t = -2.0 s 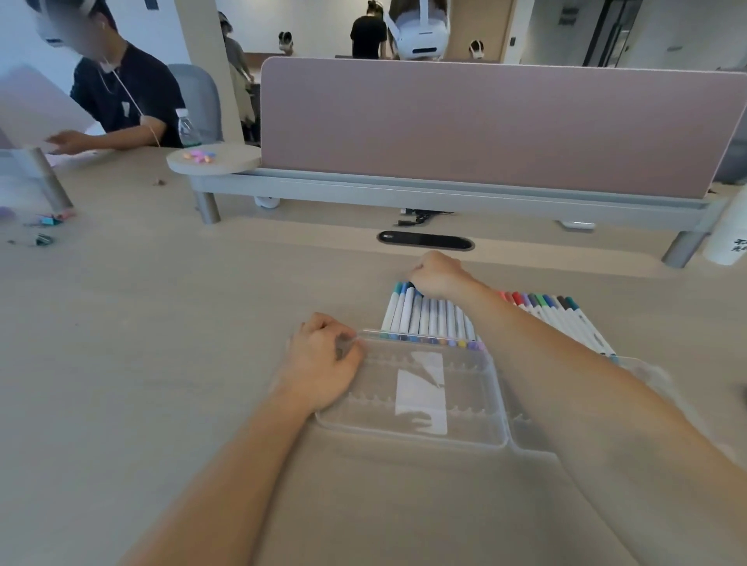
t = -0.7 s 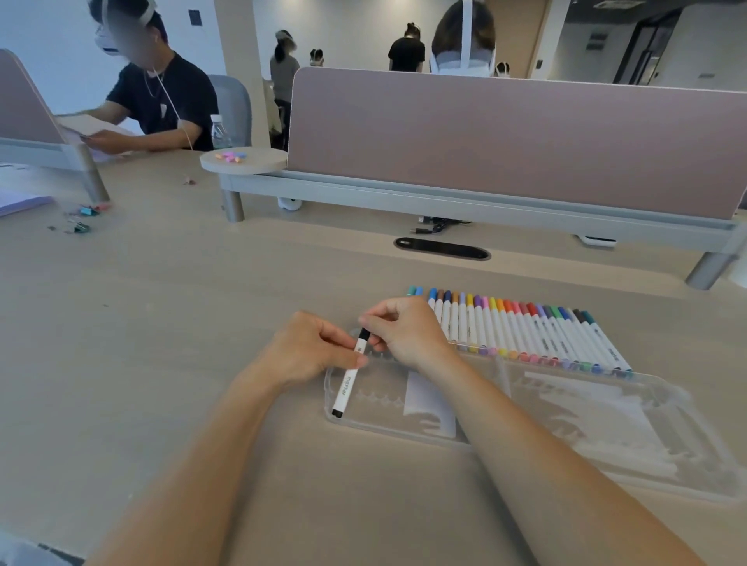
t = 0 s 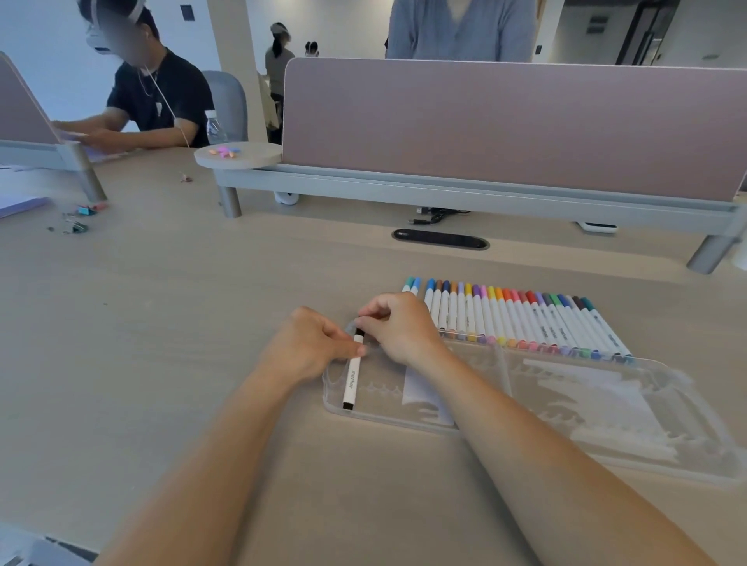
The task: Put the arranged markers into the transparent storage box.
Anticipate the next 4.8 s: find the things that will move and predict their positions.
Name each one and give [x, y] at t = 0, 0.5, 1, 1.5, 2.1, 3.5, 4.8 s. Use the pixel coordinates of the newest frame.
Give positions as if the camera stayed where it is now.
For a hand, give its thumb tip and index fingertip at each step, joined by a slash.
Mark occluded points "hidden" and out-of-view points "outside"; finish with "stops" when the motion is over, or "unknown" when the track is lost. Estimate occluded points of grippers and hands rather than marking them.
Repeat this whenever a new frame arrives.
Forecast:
gray-capped marker: [552, 323] [552, 323] hidden hidden hidden [373, 363] [365, 396]
left hand: [369, 350]/[358, 351] [372, 353]/[357, 344] [375, 320]/[374, 316] [359, 334]/[361, 315] [361, 333]/[365, 307] [353, 318]/[362, 317] [396, 335]/[400, 334]
right hand: [356, 318]/[357, 317] [366, 325]/[366, 332] [463, 347]/[459, 350] [558, 316]/[557, 328] [555, 287]/[547, 301] [387, 315]/[385, 312] [491, 333]/[490, 340]

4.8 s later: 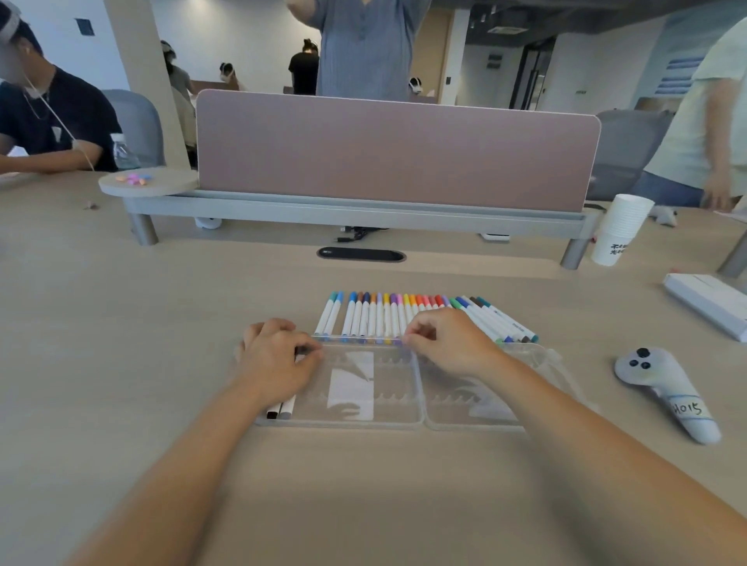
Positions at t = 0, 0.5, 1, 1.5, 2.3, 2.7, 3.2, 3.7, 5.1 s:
left hand: [320, 347]/[324, 346] [337, 346]/[330, 337] [324, 340]/[330, 333] [321, 335]/[326, 329] [312, 330]/[328, 325] [295, 345]/[300, 331] [296, 343]/[297, 329] [296, 343]/[302, 326] [290, 347]/[299, 329]
right hand: [401, 335]/[402, 342] [491, 309]/[490, 321] [495, 311]/[498, 321] [488, 306]/[492, 313] [472, 293]/[457, 295] [373, 283]/[364, 288] [381, 285]/[366, 294] [409, 286]/[388, 295] [437, 290]/[419, 297]

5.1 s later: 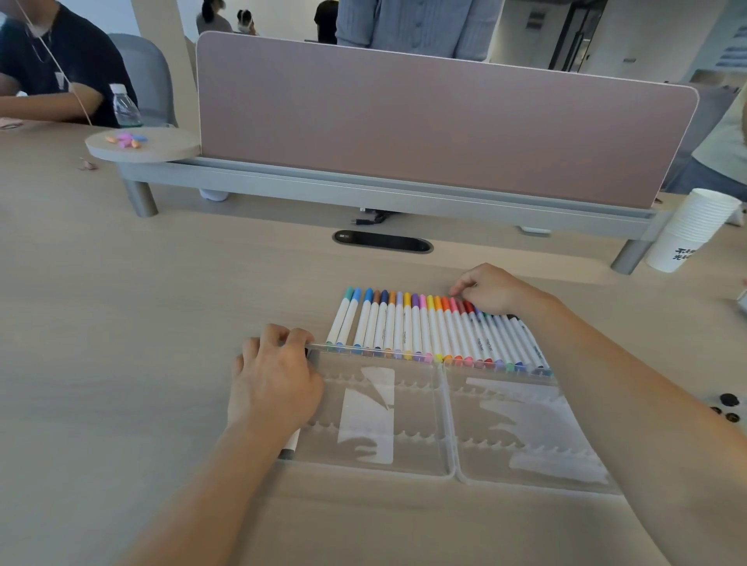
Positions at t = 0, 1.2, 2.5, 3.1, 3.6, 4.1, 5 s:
pale gray-capped marker: hidden hidden [369, 354] [329, 392] [326, 398] [324, 401] [319, 406]
dark brown-capped marker: hidden [525, 341] [525, 341] [525, 341] [525, 341] [523, 334] [370, 383]
left hand: [296, 357]/[307, 334] [298, 352]/[304, 325] [347, 348]/[349, 338] [334, 388]/[324, 372] [330, 391]/[335, 375] [346, 364]/[357, 372] [366, 339]/[371, 311]
right hand: [469, 292]/[448, 299] [490, 281]/[466, 281] [376, 299]/[368, 290] [332, 337]/[327, 334] [372, 351]/[367, 351] [532, 335]/[533, 338] [370, 409]/[371, 387]

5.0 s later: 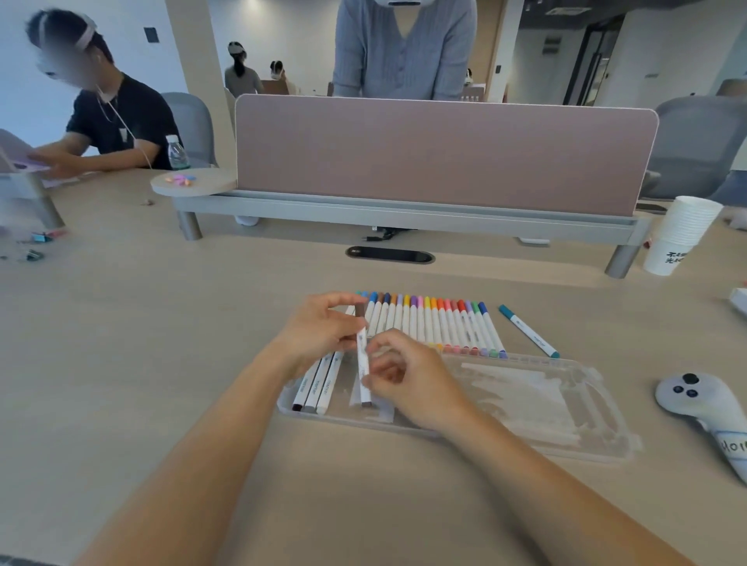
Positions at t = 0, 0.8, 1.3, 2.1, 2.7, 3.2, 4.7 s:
dark brown-capped marker: [363, 356] [340, 385] [340, 382] stops
light brown-capped marker: [375, 317] [375, 317] [375, 317] [375, 317] [373, 313] [372, 339] [352, 382]
left hand: [363, 325]/[367, 304] [348, 350]/[350, 333] [349, 352]/[353, 347] [370, 310]/[373, 304] [390, 270]/[387, 278] [384, 291]/[392, 281] [403, 293]/[408, 288]
right hand: [364, 378]/[364, 360] [347, 402]/[332, 390] [347, 400]/[329, 387] [392, 364]/[386, 374] [410, 361]/[406, 353] [397, 368]/[386, 353] [469, 374]/[454, 371]

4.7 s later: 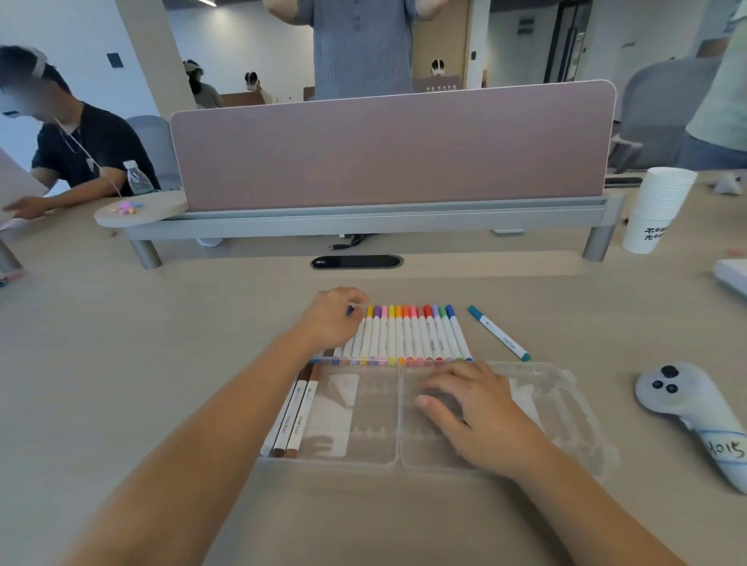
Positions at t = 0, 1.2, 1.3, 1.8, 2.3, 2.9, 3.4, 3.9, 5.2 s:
royal blue-capped marker: [459, 333] [459, 333] [459, 333] [459, 333] [459, 333] [466, 340] [422, 315] [364, 368] [337, 421]
navy-capped marker: [344, 332] [344, 332] [344, 332] [344, 332] [344, 332] [344, 332] hidden hidden [322, 373]
left hand: [361, 305]/[369, 299] [422, 290]/[417, 313] [416, 281]/[413, 294] [328, 302]/[347, 291] [355, 290]/[364, 273] [472, 307]/[464, 310] [423, 273]/[422, 262] [366, 306]/[366, 308] [324, 355]/[329, 333]
right hand: [421, 395]/[414, 389] [418, 402]/[416, 387] [418, 402]/[416, 387] [417, 402]/[414, 388] [415, 402]/[414, 389] [417, 405]/[417, 387] [420, 402]/[416, 386] [351, 376]/[344, 362] [328, 429]/[317, 414]

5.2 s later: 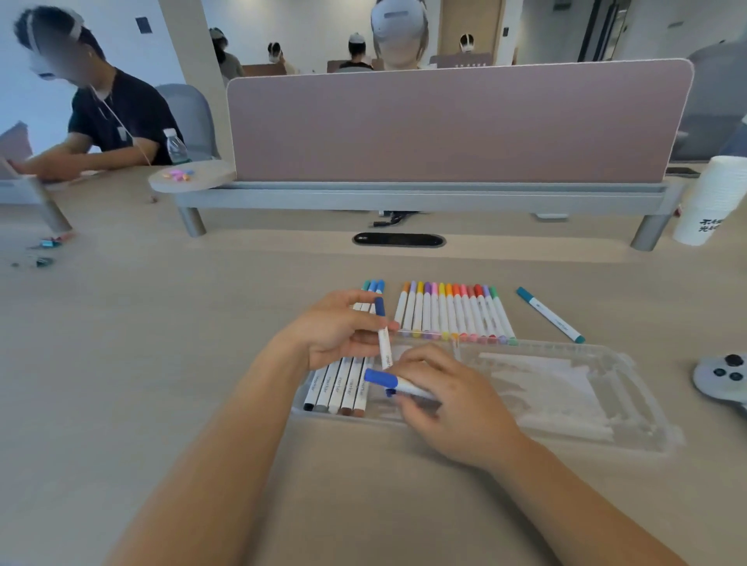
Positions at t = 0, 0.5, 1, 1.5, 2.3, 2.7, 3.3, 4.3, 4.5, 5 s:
royal blue-capped marker: [403, 386] [382, 401] [389, 385] [409, 354] [385, 378] [389, 381] [390, 388] stops
navy-capped marker: [384, 342] [381, 362] [377, 372] [375, 393] stops
sky blue-capped marker: [379, 288] [379, 288] [379, 288] [379, 288] [379, 288] [379, 288] [379, 288] [431, 341] [423, 354] [398, 380]
left hand: [387, 324]/[389, 305] [393, 337]/[398, 316] [385, 342]/[383, 330] [394, 328]/[393, 314] [393, 343]/[395, 336] [386, 348]/[391, 334] [386, 316]/[374, 312] [425, 366]/[428, 367] [417, 374]/[426, 373] [409, 376]/[390, 375]
right hand: [397, 393]/[384, 379] [385, 404]/[366, 380] [381, 391]/[379, 375] [409, 366]/[412, 346] [392, 398]/[378, 371] [398, 385]/[385, 364] [489, 322]/[486, 318] [456, 314]/[450, 290] [428, 317]/[422, 302] [406, 323]/[415, 318]

